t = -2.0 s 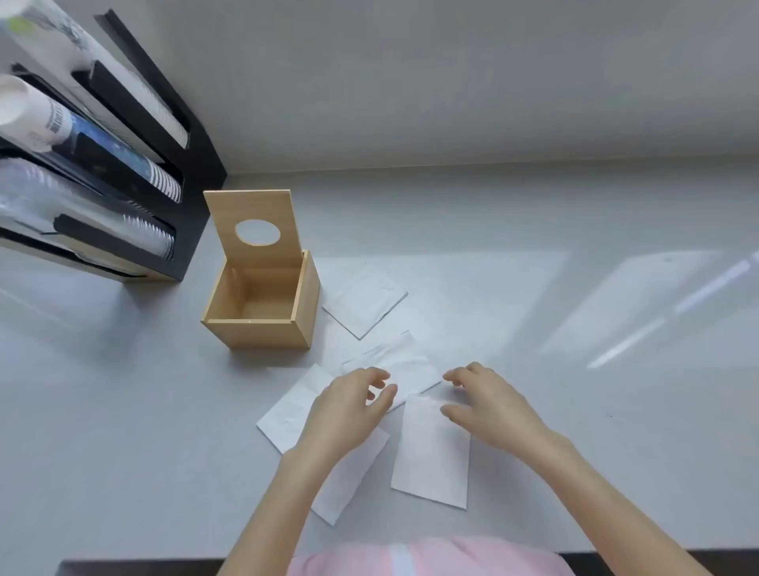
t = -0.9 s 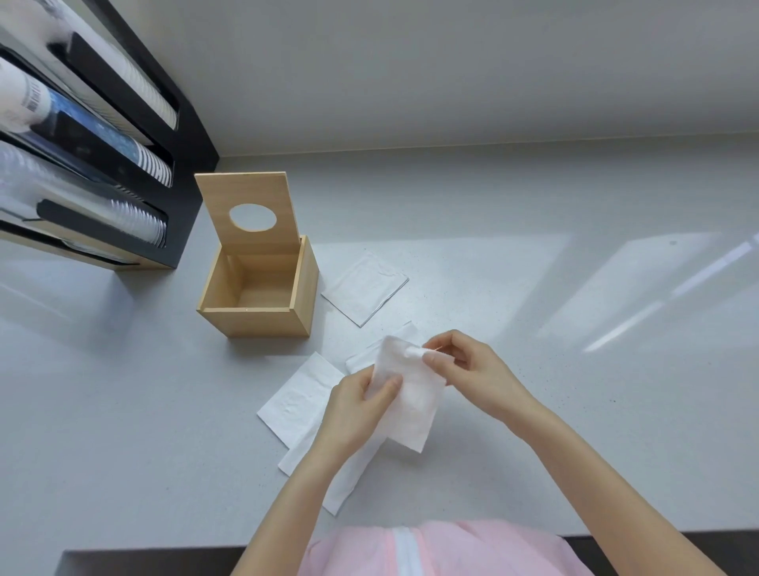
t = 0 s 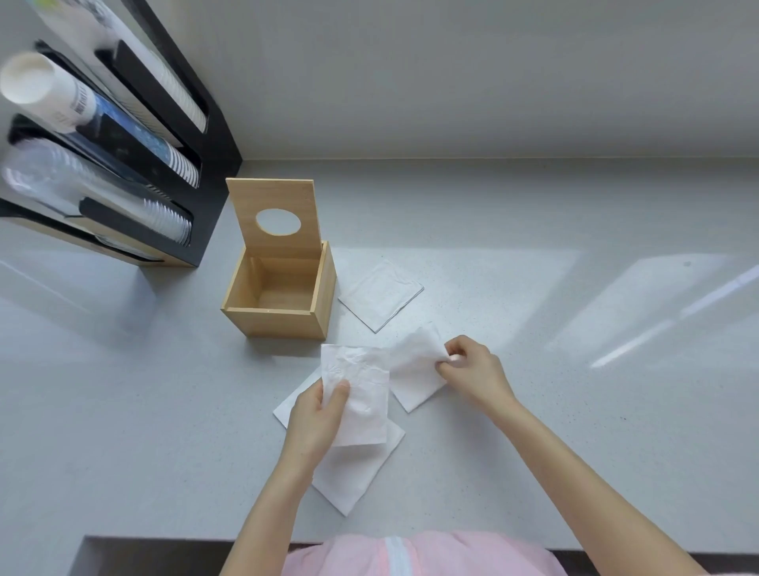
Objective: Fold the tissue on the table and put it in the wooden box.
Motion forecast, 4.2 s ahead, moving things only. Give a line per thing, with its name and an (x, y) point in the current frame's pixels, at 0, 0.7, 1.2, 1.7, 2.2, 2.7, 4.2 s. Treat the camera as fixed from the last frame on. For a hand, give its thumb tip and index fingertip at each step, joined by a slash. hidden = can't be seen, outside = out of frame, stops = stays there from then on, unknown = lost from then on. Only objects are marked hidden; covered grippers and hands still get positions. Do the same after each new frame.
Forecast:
white tissue: (356, 394) (313, 357) hidden hidden hidden hidden hidden
white tissue: (415, 367) (243, 434) (277, 394) (261, 396) (243, 399) (234, 400) hidden
white tissue: (353, 466) (353, 466) (353, 466) (353, 466) (341, 457) (345, 407) (289, 415)
white tissue: (294, 401) (294, 401) (294, 401) (294, 401) (294, 401) (294, 401) (341, 383)
left hand: (343, 376)/(357, 387) (312, 378)/(340, 381) (286, 362)/(339, 377) (298, 389)/(321, 389) (277, 391)/(298, 388) (269, 392)/(288, 385) (275, 405)/(298, 400)
right hand: (444, 360)/(441, 355) (325, 399)/(306, 380) (340, 374)/(333, 359) (349, 365)/(347, 355) (377, 423)/(379, 414) (355, 379)/(356, 371) (346, 386)/(361, 371)

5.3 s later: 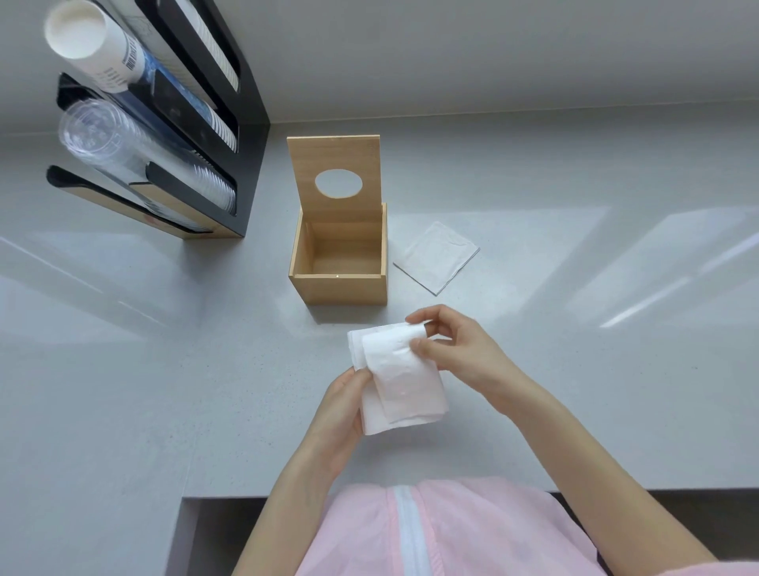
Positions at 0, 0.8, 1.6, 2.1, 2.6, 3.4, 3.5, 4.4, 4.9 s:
white tissue: (403, 374) (407, 363) (412, 340) (400, 350) hidden hidden hidden hidden hidden
white tissue: (436, 258) (436, 258) (435, 254) (442, 257) (404, 340) (403, 365) (403, 367) (384, 347) (340, 279)
left hand: (380, 364)/(406, 359) (389, 353)/(407, 348) (396, 334)/(413, 331) (383, 343)/(402, 337) (404, 347)/(415, 345) (391, 352)/(407, 348) (395, 360)/(407, 350) (351, 329)/(357, 328) (303, 272)/(302, 274)
right hand: (409, 339)/(405, 325) (434, 304)/(428, 293) (459, 260)/(469, 256) (461, 261)/(466, 271) (421, 332)/(402, 321) (421, 350)/(421, 359) (420, 353)/(423, 361) (410, 357)/(405, 351) (381, 266)/(376, 268)

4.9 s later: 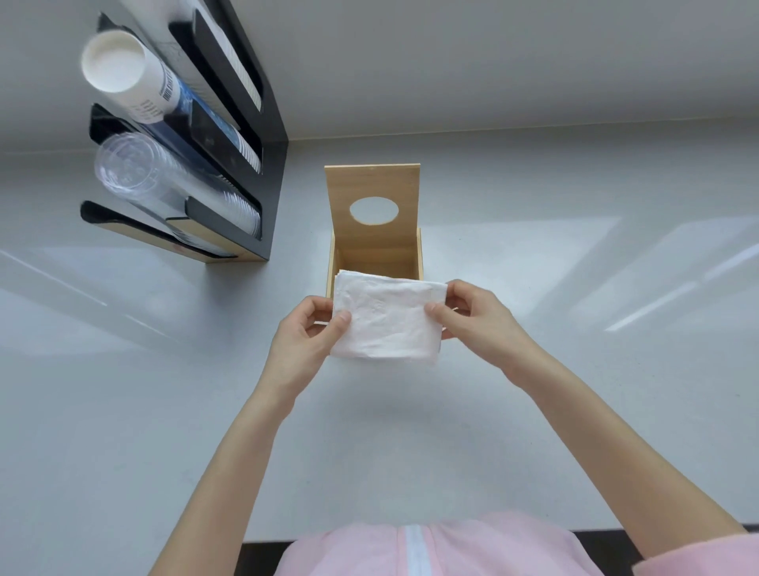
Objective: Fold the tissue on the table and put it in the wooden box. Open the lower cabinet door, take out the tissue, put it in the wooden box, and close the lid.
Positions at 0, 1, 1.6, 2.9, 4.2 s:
white tissue: (388, 316) (376, 283) (379, 286) (379, 293) hidden
left hand: (346, 307)/(347, 310) (351, 272)/(348, 265) (364, 263)/(361, 253) (368, 338)/(351, 289) outside
right hand: (427, 301)/(425, 304) (405, 259)/(397, 261) (400, 262)/(398, 261) (420, 344)/(412, 298) outside

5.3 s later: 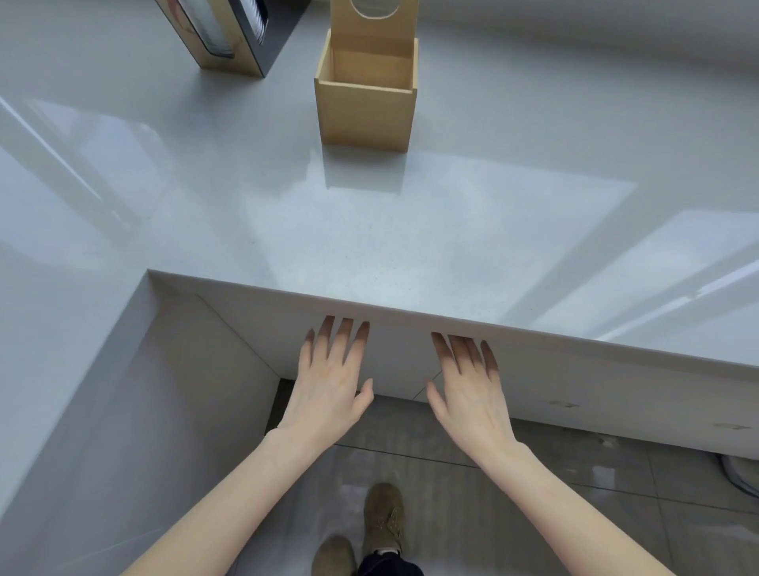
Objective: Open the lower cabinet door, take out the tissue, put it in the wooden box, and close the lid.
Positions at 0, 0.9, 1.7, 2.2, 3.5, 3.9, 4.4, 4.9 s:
white cabinet door: (368, 350) (360, 378) (263, 434) (226, 454) (148, 481) stops
left hand: (364, 390)/(357, 338) (354, 390)/(356, 344) (306, 478)/(289, 444) (226, 530)/(227, 470) (224, 473)/(227, 433) (284, 430)/(267, 401) (301, 393)/(284, 374) (314, 359)/(297, 320)
right hand: (432, 392)/(443, 344) (427, 417)/(429, 372) (343, 570)/(328, 522) outside (256, 537)/(278, 460) (322, 466)/(334, 401) (346, 430)/(355, 371) (336, 376)/(346, 326)

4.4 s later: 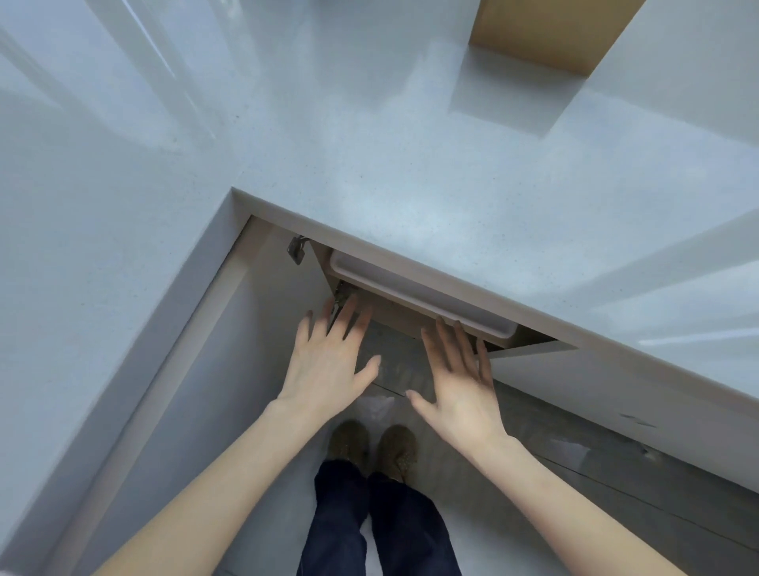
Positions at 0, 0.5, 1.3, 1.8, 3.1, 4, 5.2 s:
stack of white tissues: (400, 280) (400, 280) (400, 280) (405, 271) (369, 358) hidden hidden
left hand: (373, 361)/(353, 329) (386, 320)/(375, 271) (401, 267)/(385, 241) (402, 256)/(392, 253) (374, 354)/(367, 340) (406, 281)/(389, 250) outside
right hand: (409, 406)/(430, 344) (406, 343)/(428, 290) (414, 282)/(435, 253) (418, 259)/(423, 262) (392, 377)/(398, 353) (454, 367)/(446, 306) (726, 87)/(715, 53)

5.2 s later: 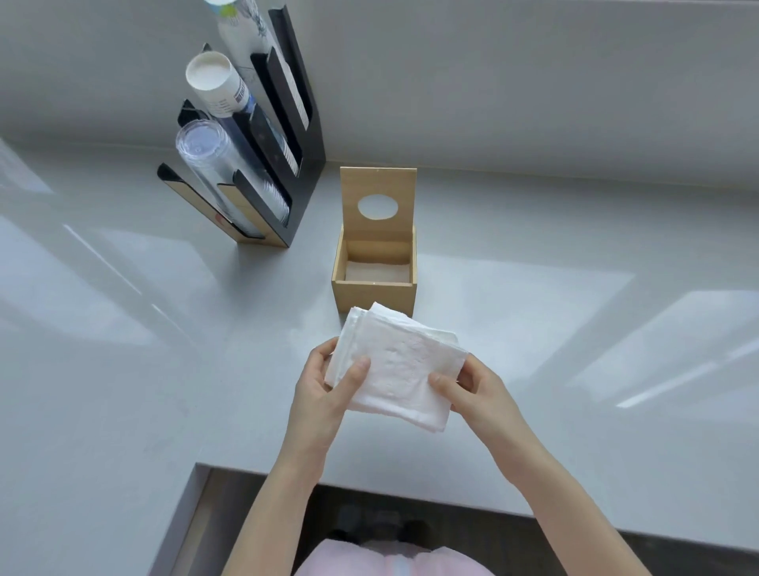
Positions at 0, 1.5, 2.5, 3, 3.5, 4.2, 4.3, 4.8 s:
stack of white tissues: (398, 367) (373, 250) (377, 263) (375, 262) (375, 266) (370, 259) stops
left hand: (372, 353)/(355, 334) (352, 242)/(337, 240) (355, 261)/(348, 252) (354, 248)/(353, 244) (352, 275)/(348, 279) (348, 200)/(352, 179) (344, 186)/(342, 157) (352, 177)/(354, 166)
right hand: (431, 374)/(423, 356) (402, 244)/(410, 235) (412, 259)/(403, 248) (397, 239)/(393, 241) (396, 269)/(399, 283) (408, 196)/(398, 184) (410, 180)/(402, 160) (405, 182)/(398, 174)

